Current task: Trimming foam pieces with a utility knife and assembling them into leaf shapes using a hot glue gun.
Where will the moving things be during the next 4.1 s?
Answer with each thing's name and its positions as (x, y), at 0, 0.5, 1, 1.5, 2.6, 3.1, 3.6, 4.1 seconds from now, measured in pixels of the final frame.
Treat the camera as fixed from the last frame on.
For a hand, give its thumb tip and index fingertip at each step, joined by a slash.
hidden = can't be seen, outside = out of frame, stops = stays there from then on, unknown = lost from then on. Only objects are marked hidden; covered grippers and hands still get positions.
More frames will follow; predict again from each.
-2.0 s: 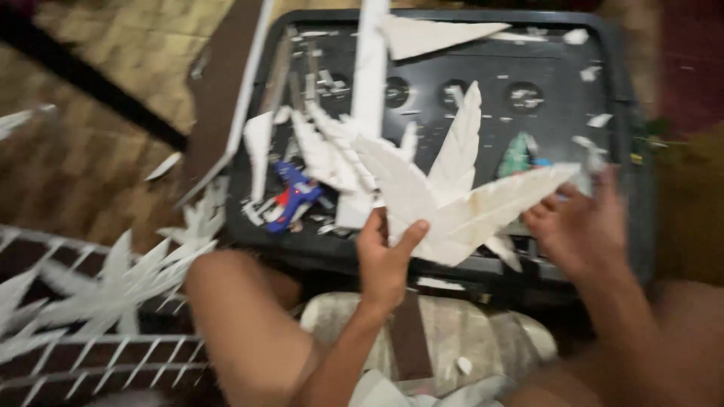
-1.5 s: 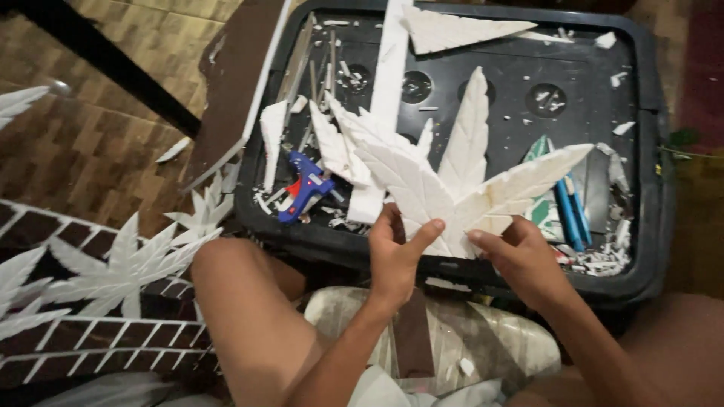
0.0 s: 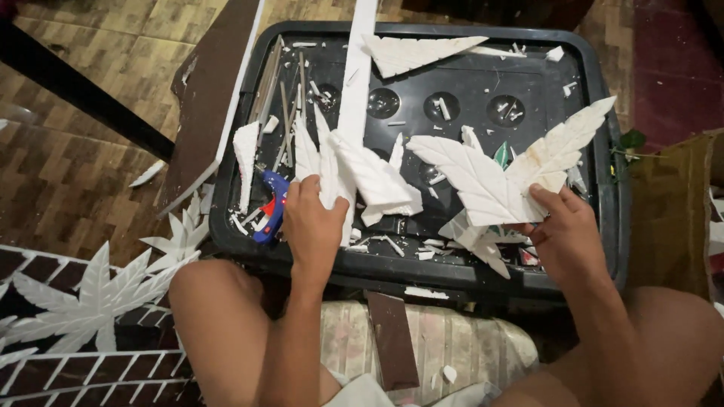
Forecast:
V-shaped two-leaf foam assembly: (507, 181) (509, 179) (509, 185) (435, 209) (429, 196) stops
carved white foam leaf: (369, 172) (374, 180) (387, 175) (433, 265) (542, 177) (543, 177) (540, 175) (542, 171)
left hand: (339, 200)/(319, 181) (357, 190)/(338, 184) (376, 199)/(368, 189) (402, 232)/(408, 213) (399, 226)/(387, 207) stops
right hand: (540, 191)/(528, 187) (536, 194)/(526, 188) (529, 202)/(531, 196) (462, 226)/(459, 211) (534, 196)/(565, 198) stops

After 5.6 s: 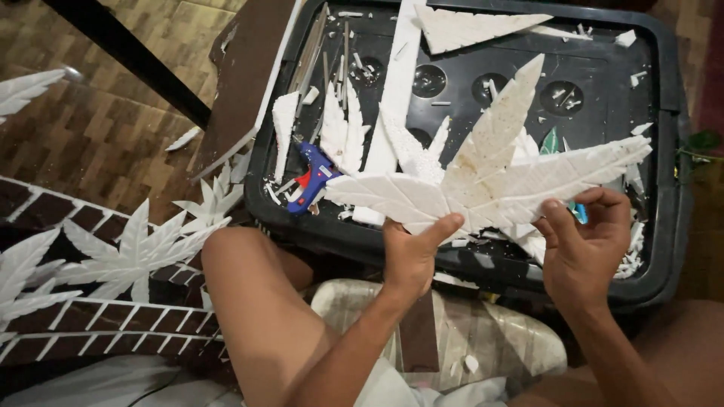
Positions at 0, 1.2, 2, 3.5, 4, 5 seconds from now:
V-shaped two-leaf foam assembly: (447, 187) (440, 184) (436, 185) (390, 165) (396, 174) (393, 176)
carved white foam leaf: (568, 173) (565, 173) (564, 169) (441, 196) (458, 214) (575, 214)
carved white foam leaf: (525, 153) (525, 153) (525, 153) (536, 170) (473, 141) (473, 141)
green foam leaf with white veins: (550, 145) (550, 145) (550, 145) (550, 145) (545, 171) (465, 111)
blue utility knife: (578, 211) (578, 211) (578, 211) (578, 211) (610, 199) (664, 177)
left hand: (455, 221)/(442, 202) (456, 219)/(434, 193) (452, 220)/(431, 193) (427, 205)/(413, 193) (442, 223)/(435, 217) (554, 226)/(545, 211)
right hand: (553, 210)/(585, 200) (547, 200)/(580, 198) (545, 200)/(586, 195) (499, 213)/(520, 193) (523, 176)/(547, 160) (651, 194)/(650, 204)

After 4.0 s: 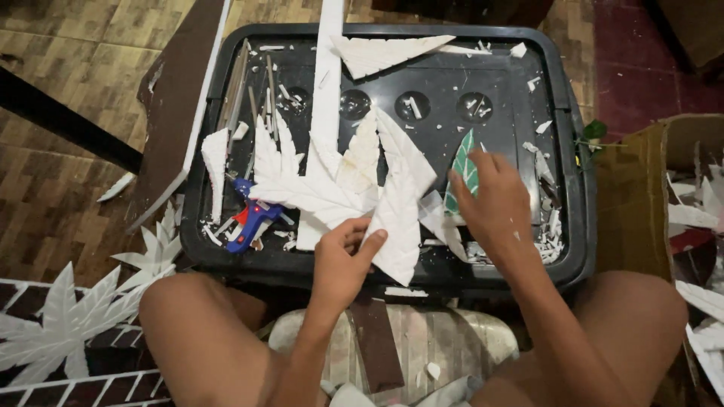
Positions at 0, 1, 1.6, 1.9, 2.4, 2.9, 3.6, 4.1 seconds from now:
carved white foam leaf: (396, 220) (498, 205) (503, 208) (505, 208) (520, 197) (525, 193) stops
green foam leaf with white veins: (462, 172) (399, 121) stops
blue utility knife: (524, 187) (561, 164) (525, 199) (521, 192) (551, 182) (545, 176) (542, 172) (535, 171)
left hand: (382, 232)/(376, 226) (482, 219)/(473, 206) (507, 198)/(489, 172) (510, 194)/(494, 170) (526, 184)/(517, 160) (531, 180)/(524, 157) stops
right hand: (448, 177)/(466, 161) (558, 179)/(561, 187) (534, 219)/(524, 185) (531, 210)/(519, 178) (557, 197)/(550, 169) (553, 191)/(546, 164) (551, 186)/(548, 158) (540, 186)/(537, 163)

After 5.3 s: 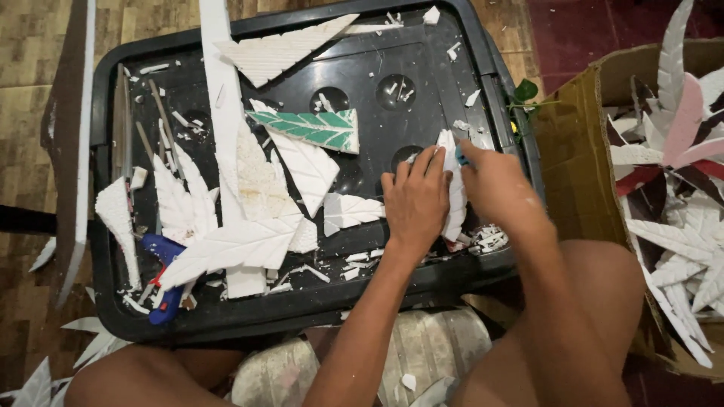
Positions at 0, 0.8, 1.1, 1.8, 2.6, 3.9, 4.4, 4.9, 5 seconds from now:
blue utility knife: (462, 156) (481, 161) (479, 158) (470, 156) (465, 153) (469, 168) (470, 176) (470, 182) (470, 184)
right hand: (468, 170)/(461, 147) (474, 175)/(484, 161) (477, 172)/(473, 162) (471, 171)/(472, 163) (460, 179)/(473, 176) (467, 188)/(477, 199) (468, 197)/(480, 205) (465, 208)/(479, 213) (466, 214)/(480, 219)

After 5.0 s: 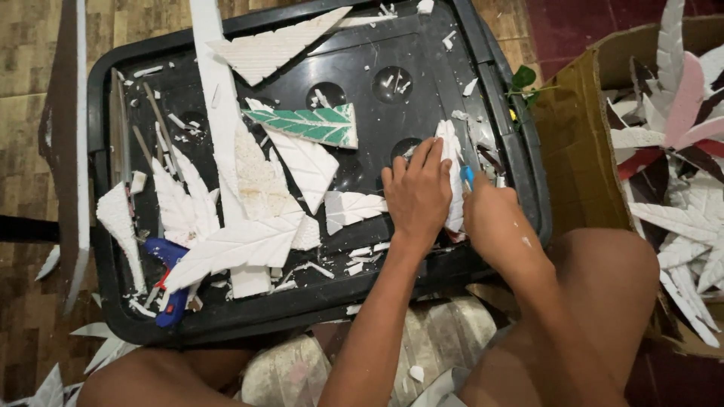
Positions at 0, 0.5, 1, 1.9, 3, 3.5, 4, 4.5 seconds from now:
blue utility knife: (467, 175) (465, 181) (467, 190) (466, 208) (463, 227) (462, 239) (459, 250) (461, 262)
right hand: (464, 205)/(478, 210) (461, 205)/(473, 210) (461, 216)/(473, 214) (462, 233)/(474, 220) (459, 255)/(470, 245) (458, 266)/(457, 261) (453, 270)/(460, 266) (458, 292)/(460, 291)

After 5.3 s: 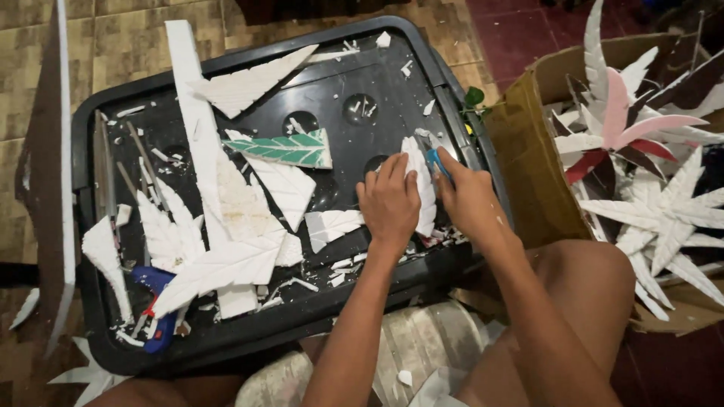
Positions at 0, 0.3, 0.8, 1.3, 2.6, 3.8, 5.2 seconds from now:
carved white foam leaf: (422, 187) (422, 188) (421, 189) (422, 189) (420, 186) (422, 186) (416, 202)
blue utility knife: (438, 164) (436, 166) (423, 153) (426, 159) (436, 203) (438, 248) (457, 194)
left hand: (413, 171)/(405, 155) (415, 173)/(406, 157) (414, 173)/(405, 157) (415, 173)/(405, 156) (413, 172)/(406, 157) (409, 175)/(403, 157) (407, 181)/(387, 160)
right hand: (442, 178)/(439, 154) (437, 179)/(436, 155) (429, 170)/(425, 149) (433, 173)/(431, 154) (445, 222)/(443, 200) (440, 272)/(442, 259) (454, 213)/(466, 193)

